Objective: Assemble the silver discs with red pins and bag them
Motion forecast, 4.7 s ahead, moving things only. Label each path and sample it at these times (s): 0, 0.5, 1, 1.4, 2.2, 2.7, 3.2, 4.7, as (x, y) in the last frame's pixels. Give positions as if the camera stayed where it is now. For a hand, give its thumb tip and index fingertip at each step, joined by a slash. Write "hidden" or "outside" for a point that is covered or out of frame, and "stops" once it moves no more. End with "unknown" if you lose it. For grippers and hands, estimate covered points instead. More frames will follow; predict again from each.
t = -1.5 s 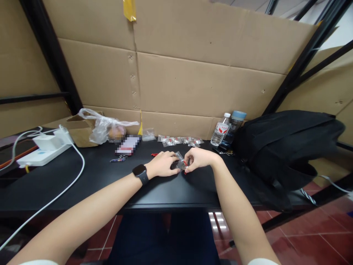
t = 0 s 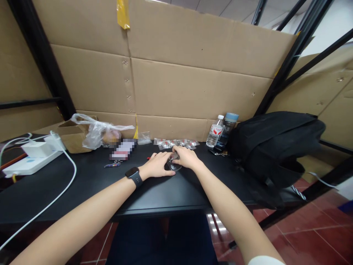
small clear plastic bag: (173, 165) (174, 164) (174, 157) (172, 159) (172, 153) (179, 146) (178, 147) hidden
pair of silver discs with red pins: (174, 158) (174, 161) (174, 157) (173, 159) (172, 153) (179, 146) (178, 147) hidden
silver disc: (189, 157) (189, 157) (189, 157) (189, 157) (189, 157) (189, 157) (188, 156) (174, 149)
small red pin: hidden hidden hidden hidden hidden (158, 160) (159, 160) (166, 149)
left hand: (174, 173)/(175, 156) (170, 164)/(172, 161) (167, 157)/(167, 150) (171, 164)/(171, 157) (166, 153)/(164, 158) (155, 153)/(157, 153) (159, 159)/(159, 160) (166, 149)/(167, 151)
right hand: (174, 162)/(174, 153) (181, 166)/(179, 162) (179, 159)/(177, 150) (178, 165)/(176, 160) (175, 157)/(174, 150) (183, 148)/(183, 143) (189, 162)/(185, 155) (167, 154)/(170, 150)

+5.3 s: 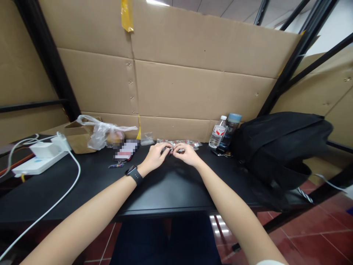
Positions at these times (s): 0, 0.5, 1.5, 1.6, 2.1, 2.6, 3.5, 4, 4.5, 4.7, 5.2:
silver disc: (179, 151) (178, 165) (177, 166) (177, 166) (177, 166) (177, 166) (177, 166) (175, 167) (175, 151) (174, 155) (172, 154)
silver disc: hidden hidden (176, 148) (176, 149) (175, 149) (175, 150) (168, 162) (167, 166) (167, 149) stops
small red pin: (172, 151) (180, 163) (178, 165) (178, 165) (178, 165) (178, 165) (177, 164) (177, 164) (174, 148) (174, 150) hidden
small red pin: hidden hidden (168, 148) (167, 149) (168, 150) (171, 151) (169, 159) (166, 164) (166, 148) (167, 149) hidden
left hand: (170, 149)/(172, 149) (164, 162)/(165, 159) (168, 150)/(169, 151) (168, 150)/(169, 150) (167, 149)/(168, 151) (169, 151)/(169, 149) (169, 162)/(169, 160) (168, 163)/(167, 165) (169, 150)/(168, 152) stops
right hand: (172, 154)/(173, 156) (180, 162)/(180, 162) (170, 155)/(172, 146) (169, 155)/(171, 148) (169, 154)/(171, 151) (172, 152)/(172, 154) (171, 158)/(172, 159) (177, 165)/(177, 165) (171, 149)/(173, 150) (171, 151)/(172, 149) (169, 154)/(168, 147)

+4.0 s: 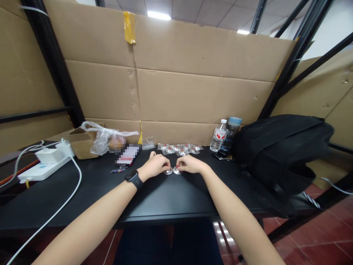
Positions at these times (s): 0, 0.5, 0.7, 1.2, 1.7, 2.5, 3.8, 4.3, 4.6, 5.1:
silver disc: (177, 171) (176, 155) (175, 159) (173, 158) (174, 157) (182, 153) (191, 163) (184, 165) (182, 163) (179, 162)
silver disc: (168, 171) (168, 153) (169, 155) (168, 156) (170, 155) (182, 153) (191, 163) (184, 165) (181, 163) (179, 162)
small clear plastic bag: (148, 144) (148, 144) (148, 144) (148, 144) (148, 144) (147, 142) (176, 162) (176, 162) (176, 164) (177, 166)
small red pin: (178, 168) (176, 152) (176, 154) hidden hidden (181, 153) hidden hidden hidden hidden
small red pin: (168, 168) (168, 152) (168, 154) hidden hidden hidden hidden hidden hidden hidden
left hand: (170, 167)/(169, 170) (170, 154)/(170, 156) (171, 155)/(170, 157) (170, 156)/(170, 156) (170, 156)/(170, 157) (146, 149)/(150, 149) (178, 177)/(183, 173) (175, 179)/(182, 175) (175, 179)/(183, 175) (170, 169)/(173, 164)
right hand: (179, 170)/(178, 170) (172, 153)/(175, 154) (172, 155)/(173, 153) (170, 158)/(169, 152) (169, 163)/(168, 150) (176, 160)/(174, 148) (187, 174)/(188, 168) (183, 172)/(182, 167) (184, 168)/(181, 163) (185, 155)/(182, 155)

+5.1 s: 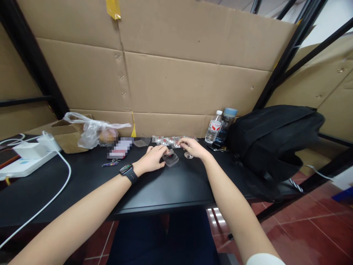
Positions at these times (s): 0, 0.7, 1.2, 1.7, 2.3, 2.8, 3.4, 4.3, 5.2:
silver disc: (173, 154) (169, 153) (168, 151) (167, 152) (168, 148) (178, 143) hidden hidden hidden
silver disc: (173, 154) (169, 153) (168, 151) (167, 152) (168, 148) (178, 143) hidden hidden hidden
small clear plastic bag: (171, 158) (169, 153) (168, 151) (167, 152) (168, 148) (178, 143) hidden hidden hidden
small clear plastic bag: (142, 142) (142, 142) (142, 142) (142, 142) (142, 142) (143, 144) (157, 152) (161, 152) (160, 153)
silver disc: (189, 155) (189, 155) (189, 155) (189, 155) (189, 155) (189, 155) (187, 154) (173, 150) (171, 147)
small red pin: (148, 156) (148, 156) (148, 156) (148, 156) (148, 156) (148, 156) (152, 157) (160, 153) (163, 147)
left hand: (164, 162)/(168, 156) (162, 153)/(164, 150) (163, 155)/(164, 155) (161, 150)/(162, 151) (159, 148)/(160, 146) (140, 151)/(145, 149) (152, 158)/(151, 158) (162, 154)/(160, 154) (162, 147)/(163, 149)
right hand: (179, 147)/(177, 147) (174, 153)/(171, 146) (173, 154)/(171, 153) (169, 155)/(170, 148) (172, 151)/(173, 146) (187, 142)/(187, 141) (187, 160)/(184, 153) (170, 157)/(168, 147) (164, 153)/(167, 147)

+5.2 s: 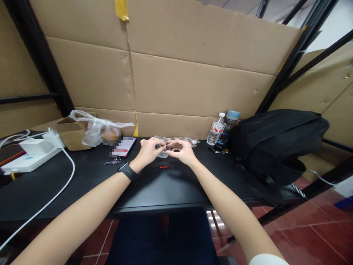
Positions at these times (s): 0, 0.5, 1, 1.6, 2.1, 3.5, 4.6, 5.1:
silver disc: (174, 147) (175, 147) (175, 149) (176, 148) (179, 148) (183, 175) stops
silver disc: hidden hidden hidden hidden hidden (189, 158) (174, 146) (172, 147)
small red pin: (166, 147) (168, 148) (169, 150) (170, 150) (171, 152) (185, 175) stops
small red pin: (163, 167) (163, 167) (163, 167) (163, 167) (163, 167) (163, 150) (166, 147) (167, 146)
left hand: (165, 147)/(166, 149) (167, 147)/(167, 149) (167, 150)/(167, 149) (169, 158)/(171, 147) (169, 159)/(170, 149) (166, 152)/(167, 151) (167, 147)/(168, 148) (166, 146)/(167, 147)
right hand: (167, 153)/(170, 148) (169, 149)/(170, 150) (169, 152)/(170, 153) (170, 152)/(171, 152) (174, 153)/(175, 153) (191, 165)/(187, 155) (169, 153)/(172, 143) (172, 146)/(170, 148)

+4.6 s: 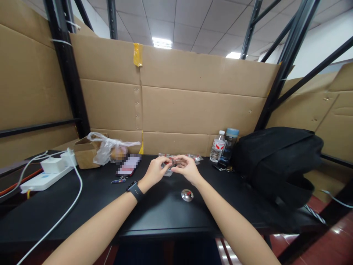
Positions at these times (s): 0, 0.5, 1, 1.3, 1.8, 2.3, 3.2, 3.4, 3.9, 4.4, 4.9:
silver disc: (187, 195) (187, 195) (187, 195) (187, 195) (187, 195) (186, 194) (178, 164) (177, 165) (176, 165) (177, 164) (182, 163)
silver disc: (177, 163) (176, 164) (174, 171) (177, 175) (173, 176) (169, 169) (170, 164) (170, 164) (170, 164) (173, 163) (182, 163)
small red pin: (189, 194) (189, 194) (189, 194) (189, 194) (189, 194) (188, 191) (177, 164) (176, 164) hidden hidden hidden
small red pin: (170, 165) (171, 163) (175, 167) (174, 169) (172, 172) (171, 169) (170, 164) hidden hidden hidden hidden
left hand: (171, 164)/(172, 165) (170, 163)/(171, 164) (174, 167)/(174, 166) (177, 175)/(176, 173) (173, 173)/(173, 174) (169, 167)/(168, 169) (171, 166)/(170, 168) stops
right hand: (173, 170)/(175, 160) (175, 163)/(173, 165) (176, 169)/(178, 172) (176, 170)/(178, 173) (179, 186)/(179, 180) (190, 194)/(188, 191) (180, 164)/(180, 166) (178, 164)/(178, 166) (174, 167)/(174, 162) (172, 173)/(172, 161) (175, 169)/(176, 159)

